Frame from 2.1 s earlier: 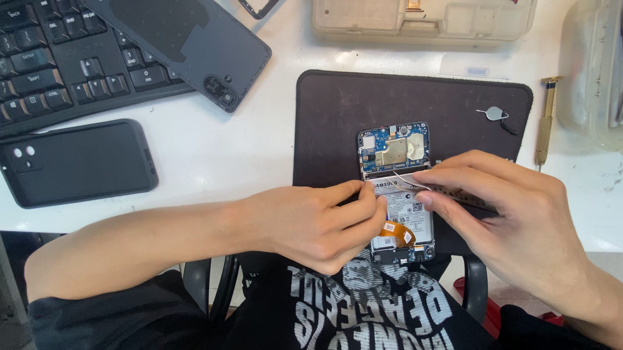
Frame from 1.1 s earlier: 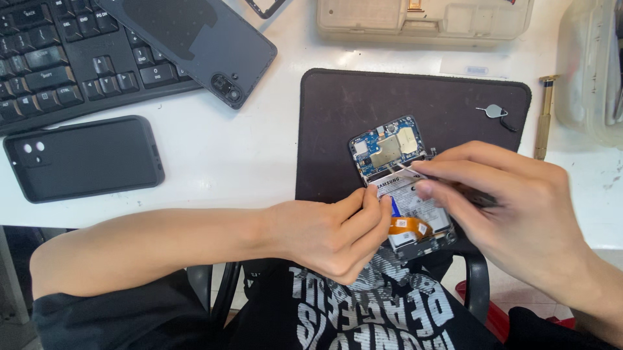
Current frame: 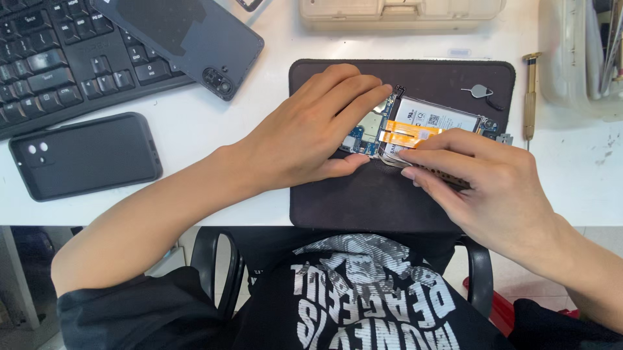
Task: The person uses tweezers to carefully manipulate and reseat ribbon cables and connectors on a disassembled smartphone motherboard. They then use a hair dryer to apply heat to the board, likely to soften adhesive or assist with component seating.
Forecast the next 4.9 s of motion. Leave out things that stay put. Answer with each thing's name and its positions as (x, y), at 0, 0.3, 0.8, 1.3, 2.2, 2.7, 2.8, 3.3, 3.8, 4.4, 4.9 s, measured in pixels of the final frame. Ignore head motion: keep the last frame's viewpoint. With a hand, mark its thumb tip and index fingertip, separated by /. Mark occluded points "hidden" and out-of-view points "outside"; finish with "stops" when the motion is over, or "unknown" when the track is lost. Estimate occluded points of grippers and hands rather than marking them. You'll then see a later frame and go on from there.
disassembled smartphone: (417, 128) (419, 128) (416, 128) (416, 131) (416, 132) (414, 132) (415, 132) (415, 131) (418, 136) (415, 140) (414, 141)
curved metal tweezers: (443, 176) (445, 178) (397, 164) (393, 164) (425, 173) (440, 167) (441, 166) (427, 168) (400, 170) (477, 165) (505, 121)
left hand: (359, 160)/(384, 91) (360, 161)/(384, 88) (362, 161)/(384, 86) (363, 162)/(387, 91) (361, 162)/(387, 92) (362, 164)/(385, 94) (362, 164)/(385, 94) (349, 166)/(388, 98) (344, 166)/(386, 86) (345, 168)/(390, 67) (345, 169)/(383, 57)
right hand: (413, 176)/(407, 156) (414, 177)/(406, 159) (406, 177)/(401, 154) (407, 185)/(399, 157) (426, 191)/(401, 157) (408, 172)/(407, 158) (408, 171)/(407, 160) (408, 174)/(406, 154) (409, 188)/(402, 162) (446, 167)/(443, 141) (486, 119)/(494, 100)

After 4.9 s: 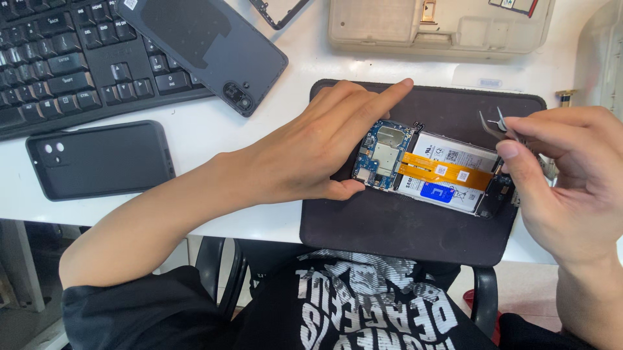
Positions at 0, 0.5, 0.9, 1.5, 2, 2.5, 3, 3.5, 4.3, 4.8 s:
curved metal tweezers: (528, 152) (521, 155) (521, 155) (521, 154) (523, 150) (525, 157) (485, 193) (417, 201) (453, 195) (433, 189)
left hand: (356, 186)/(407, 82) (351, 194)/(408, 90) (354, 194)/(411, 95) (355, 192)/(415, 96) (356, 193)/(416, 97) (361, 190)/(418, 99) (357, 188)/(414, 92) (351, 190)/(408, 95) stops
right hand: (508, 148)/(518, 129) (502, 154)/(514, 132) (496, 149)/(508, 130) (499, 150)/(508, 128) (503, 149)/(510, 128) (506, 156)/(517, 128) (468, 189)/(475, 168) (436, 220)/(421, 194) (451, 208)/(415, 186) (452, 201)/(414, 181)

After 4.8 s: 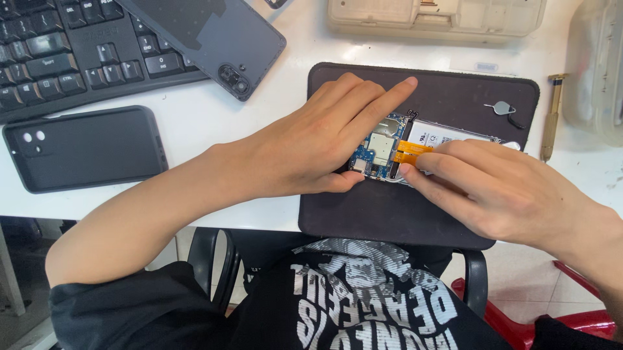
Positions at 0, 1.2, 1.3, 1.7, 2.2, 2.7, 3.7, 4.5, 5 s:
curved metal tweezers: (428, 176) (444, 172) (444, 171) (435, 179) (428, 172) (425, 172) (404, 185) stops
left hand: (355, 178)/(409, 82) (354, 177)/(408, 83) (354, 178)/(409, 84) (354, 176)/(408, 84) (352, 177)/(408, 85) (352, 175)/(407, 85) (353, 173)/(409, 84) (350, 176)/(405, 139) (349, 175)/(394, 132)
right hand: (446, 187)/(410, 168) (436, 192)/(411, 166) (434, 195)/(413, 168) (436, 194)/(412, 171) (415, 189)/(412, 168) (412, 188)/(412, 169) (418, 207)/(421, 184) (417, 201)/(415, 178) (417, 201)/(416, 177)

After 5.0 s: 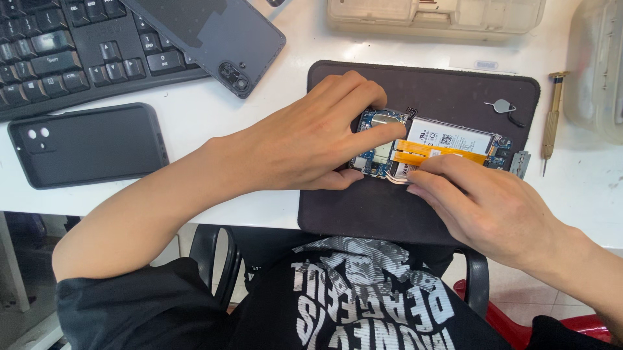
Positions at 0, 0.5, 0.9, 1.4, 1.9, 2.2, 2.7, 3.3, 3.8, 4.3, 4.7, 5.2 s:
curved metal tweezers: (401, 181) (396, 181) (385, 184) (386, 183) (391, 185) (470, 176) (464, 154) (450, 153) (411, 134) (453, 122) (407, 126) (409, 124)
left hand: (349, 174)/(394, 131) (346, 176)/(403, 147) (337, 182)/(395, 132) (339, 179)/(396, 146) (337, 178)/(395, 148) (335, 179)/(397, 148) (348, 194)/(395, 156) (353, 192)/(395, 156) (352, 192)/(395, 155) (354, 192)/(397, 157) (350, 190)/(387, 133) (351, 192)/(394, 125)
right hand: (418, 200)/(416, 176) (412, 200)/(410, 177) (417, 203)/(402, 178) (417, 202)/(404, 177) (406, 208)/(405, 180) (435, 182)/(437, 159) (439, 165)/(421, 138) (443, 147)/(428, 129) (448, 145)/(429, 121) (453, 146)/(431, 114) (450, 143)/(424, 115) (447, 137)/(430, 113)

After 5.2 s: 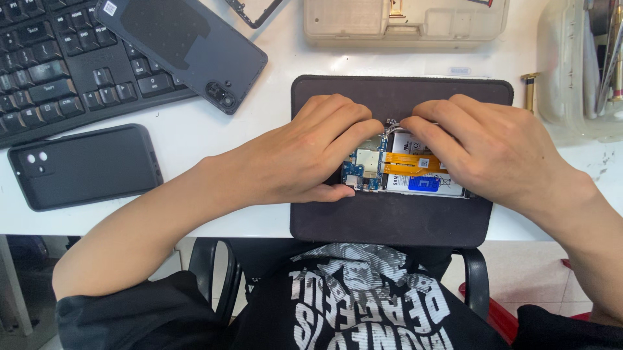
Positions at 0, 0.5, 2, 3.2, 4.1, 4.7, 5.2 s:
curved metal tweezers: (395, 129) (394, 129) (393, 132) (410, 131) (409, 132) (457, 117) (495, 115)
left hand: (344, 198)/(379, 131) (345, 201)/(379, 130) (343, 196)/(377, 128) (338, 193)/(381, 121) (337, 192)/(380, 126) (332, 185)/(384, 107) (371, 202)/(368, 77)
right hand: (433, 141)/(414, 118) (432, 142)/(416, 118) (438, 140)/(417, 113) (419, 150)/(416, 127) (418, 148)/(416, 127) (412, 213)/(449, 155) (419, 208)/(465, 144)

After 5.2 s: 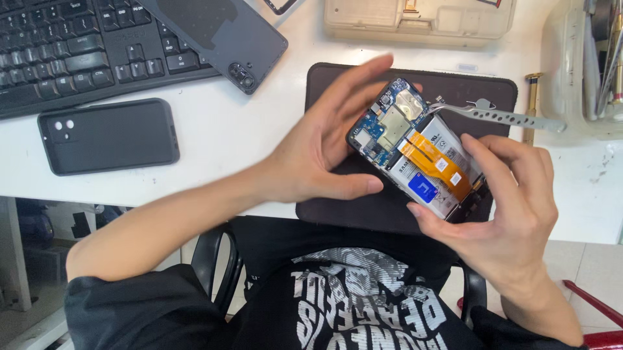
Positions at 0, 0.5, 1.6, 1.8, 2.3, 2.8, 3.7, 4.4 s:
disassembled smartphone: (419, 153) (330, 237) (305, 274) (304, 264) (311, 270) (321, 293) (328, 310) (333, 307)
curved metal tweezers: (498, 116) (400, 231) (347, 273) (346, 261) (355, 272) (371, 310) (378, 341) (384, 334)
white and pink hair dryer: hidden hidden hidden hidden hidden (395, 212) (493, 221) (483, 225)
left hand: (375, 189)/(380, 70) (317, 240)/(351, 213) (260, 252)/(315, 249) (260, 242)/(313, 236) (264, 244)/(323, 248) (277, 263)/(335, 259) (285, 274)/(345, 276) (292, 277)/(347, 275)
right hand: (420, 203)/(468, 141) (352, 309)/(377, 242) (327, 116)/(341, 108) (325, 115)/(339, 105) (347, 122)/(361, 108) (422, 254)/(432, 223) (529, 287)/(548, 276) (515, 282)/(545, 267)

